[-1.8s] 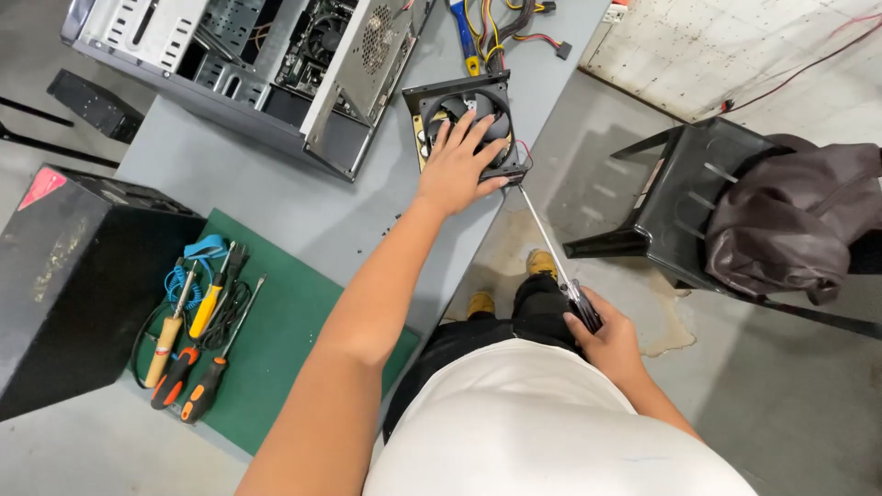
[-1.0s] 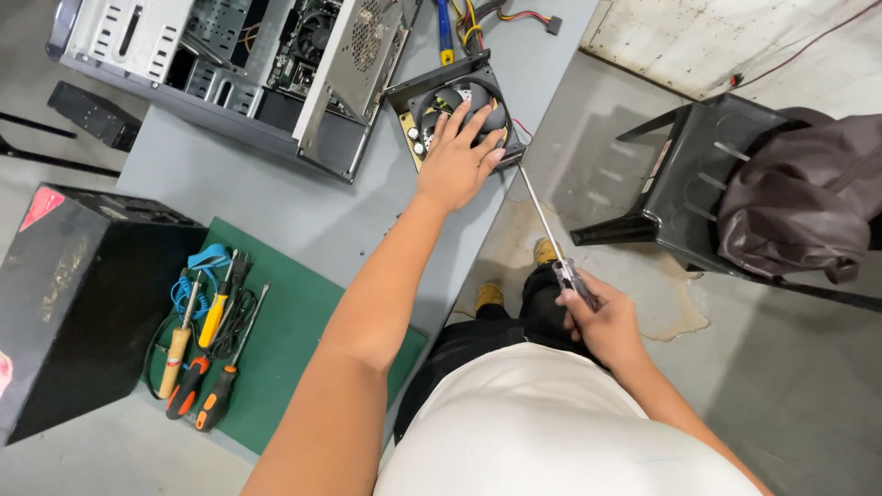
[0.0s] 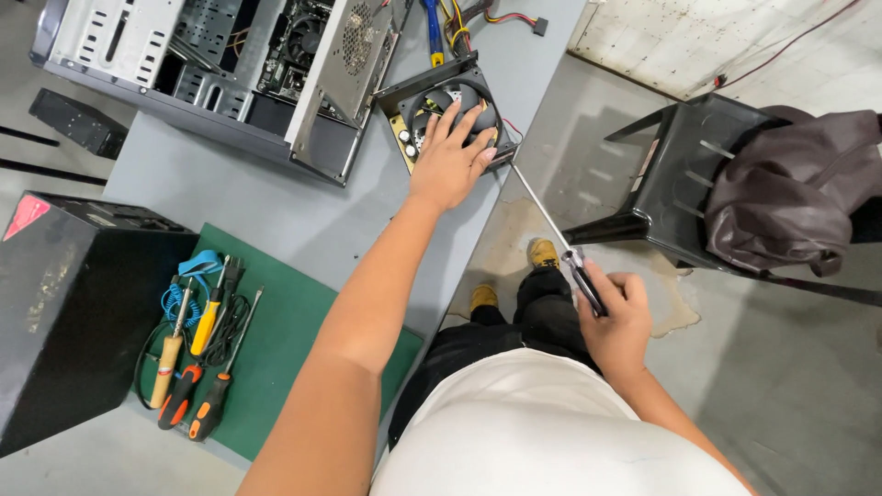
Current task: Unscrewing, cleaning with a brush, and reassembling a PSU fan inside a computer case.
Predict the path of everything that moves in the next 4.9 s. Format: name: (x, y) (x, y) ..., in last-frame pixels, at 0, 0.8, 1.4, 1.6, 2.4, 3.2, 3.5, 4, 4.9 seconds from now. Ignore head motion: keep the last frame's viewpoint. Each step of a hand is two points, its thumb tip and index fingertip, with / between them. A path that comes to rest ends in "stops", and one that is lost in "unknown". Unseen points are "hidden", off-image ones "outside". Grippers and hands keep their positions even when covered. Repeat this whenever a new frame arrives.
right hand: (585, 293)/(590, 264) (589, 286)/(579, 284) (576, 281)/(571, 280) (578, 285)/(573, 283) (565, 291)/(583, 269) (569, 289)/(586, 263) (584, 277)/(582, 269) (581, 283)/(598, 259) (577, 283)/(598, 265)

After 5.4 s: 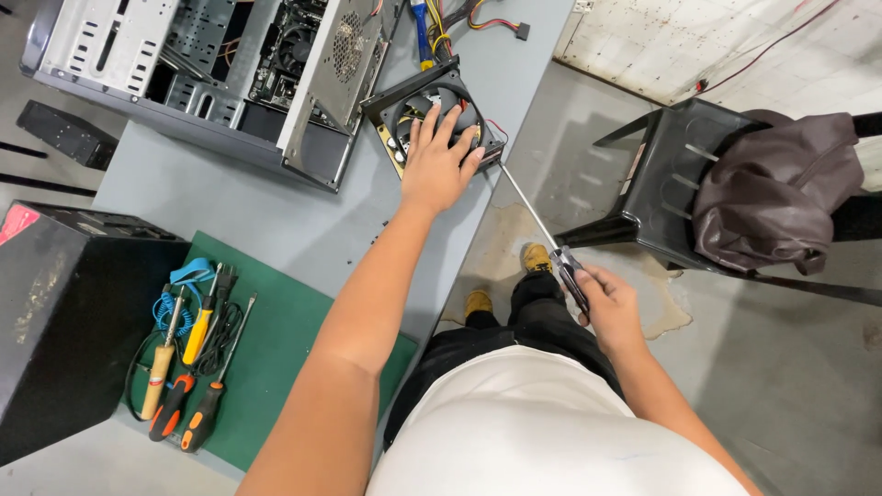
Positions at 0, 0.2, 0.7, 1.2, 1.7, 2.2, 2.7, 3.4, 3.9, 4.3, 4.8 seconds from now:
long screwdriver with dark translucent handle: (553, 244) (551, 244) (549, 242) (555, 244) (591, 194) (445, 132) (430, 127) (583, 190) (563, 221) stops
right hand: (578, 270)/(571, 268) (563, 288)/(576, 262) (562, 286)/(576, 261) (572, 287)/(584, 267) (597, 251)/(611, 218) (506, 157)/(492, 128) (491, 151)/(478, 123) (626, 207)/(614, 195) (591, 253)/(588, 239) (584, 250)/(583, 236) (584, 249)/(579, 238)

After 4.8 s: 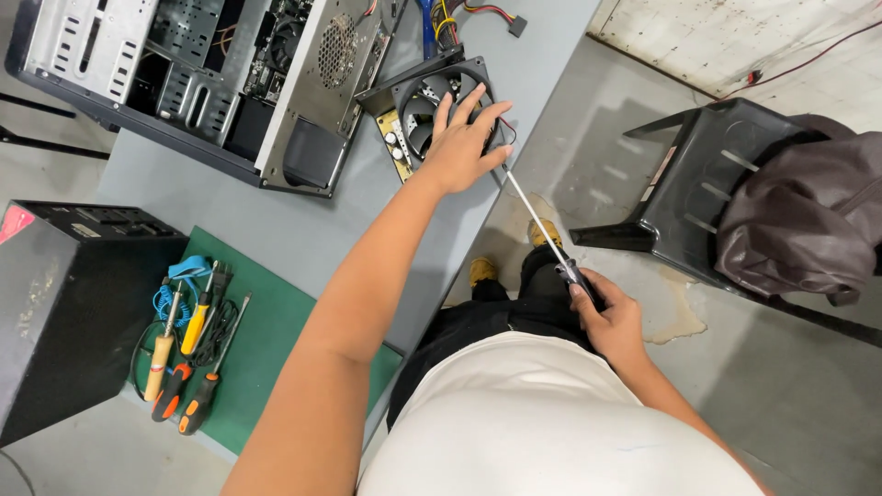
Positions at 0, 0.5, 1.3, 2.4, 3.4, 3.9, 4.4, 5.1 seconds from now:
long screwdriver with dark translucent handle: (555, 249) (556, 254) (559, 250) (568, 253) stops
left hand: (511, 146)/(512, 108) (512, 146)/(511, 112) (513, 144)/(513, 119) (515, 141)/(516, 123) (516, 138)/(512, 119) (516, 139)/(512, 114) (515, 139)/(510, 115) (503, 149)/(514, 133)
right hand: (576, 288)/(574, 272) (576, 290)/(572, 275) (578, 287)/(575, 271) (602, 289)/(583, 286) (584, 296)/(605, 267) (628, 268)/(592, 302) (585, 300)/(608, 271) (583, 302)/(605, 270)

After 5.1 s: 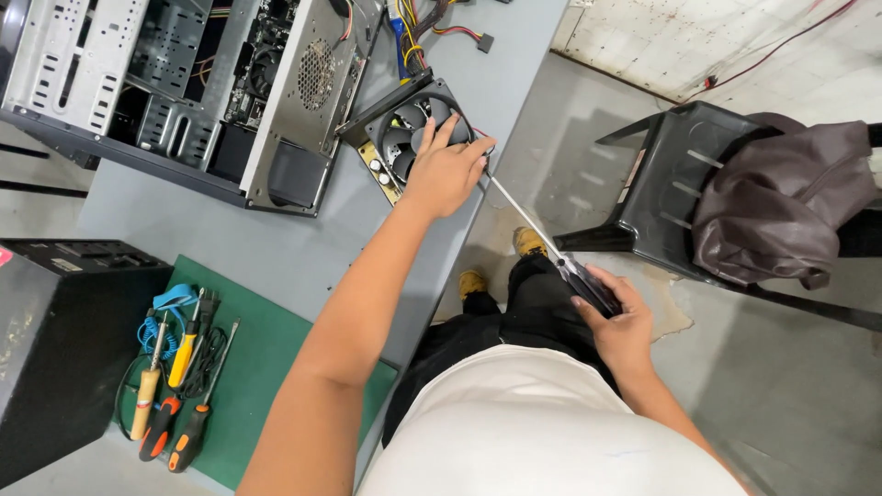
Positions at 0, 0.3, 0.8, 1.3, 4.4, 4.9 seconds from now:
long screwdriver with dark translucent handle: (555, 252) (547, 255) (546, 257) (545, 252) (540, 235) (536, 256)
left hand: (482, 159)/(491, 144) (464, 159)/(482, 134) (448, 158)/(476, 137) (476, 205)/(479, 204) (448, 146)/(470, 127) (494, 176)/(466, 172)
right hand: (570, 301)/(589, 268) (590, 284)/(575, 279) (593, 288)/(578, 279) (585, 291)/(574, 281) (560, 267)/(555, 259) (557, 292)/(553, 287)

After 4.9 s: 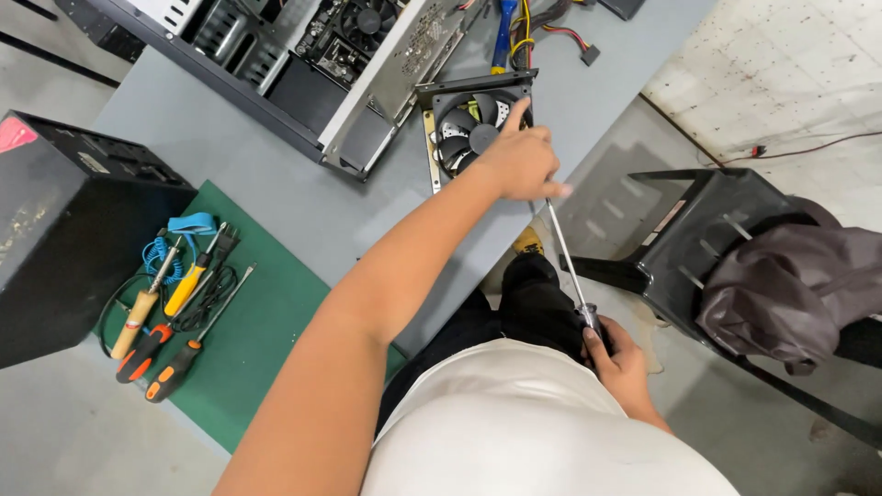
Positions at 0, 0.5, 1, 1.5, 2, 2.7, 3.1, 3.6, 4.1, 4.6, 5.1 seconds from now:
long screwdriver with dark translucent handle: (577, 289) (574, 286) (578, 274) (576, 275) (578, 275) (576, 272) (603, 274) (580, 288) (586, 276) (584, 282) (588, 273)
left hand: (563, 200)/(532, 187) (572, 179)/(533, 177) (572, 165)/(533, 175) (572, 166)/(530, 173) (572, 168)/(531, 173) (574, 169)/(531, 173) (572, 168)/(530, 174) (580, 154)/(536, 170) (570, 145)/(533, 160) stops
right hand: (590, 331)/(584, 323) (588, 331)/(582, 318) (590, 318)/(584, 305) (590, 317)/(584, 306) (591, 316)/(585, 304) (591, 316)/(585, 305) (615, 320)/(629, 298) (595, 324)/(598, 320) (608, 331)/(621, 321) (626, 326)/(602, 342) (625, 327)/(621, 326)

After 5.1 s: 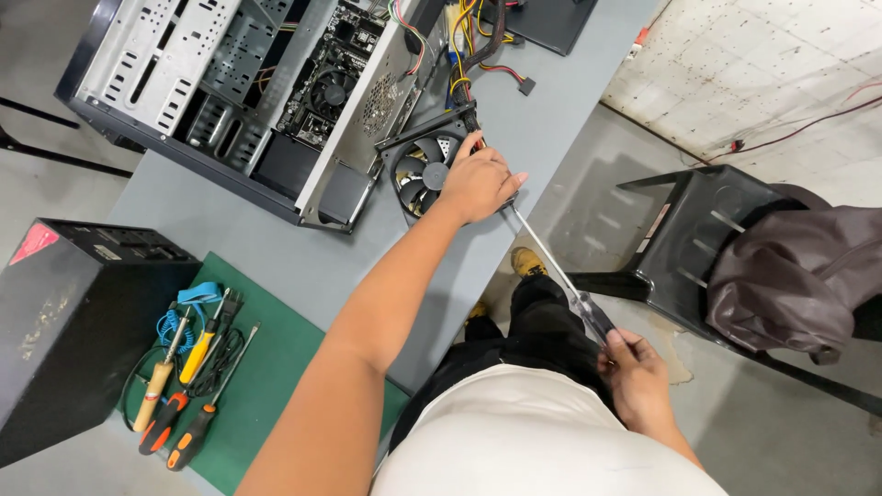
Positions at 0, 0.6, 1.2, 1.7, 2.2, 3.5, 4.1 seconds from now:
right hand: (613, 337)/(611, 336) (611, 340)/(613, 335) (607, 342)/(588, 342) (599, 343)/(612, 330) (608, 336)/(609, 335) (599, 339)/(604, 331) (585, 346)/(619, 320)

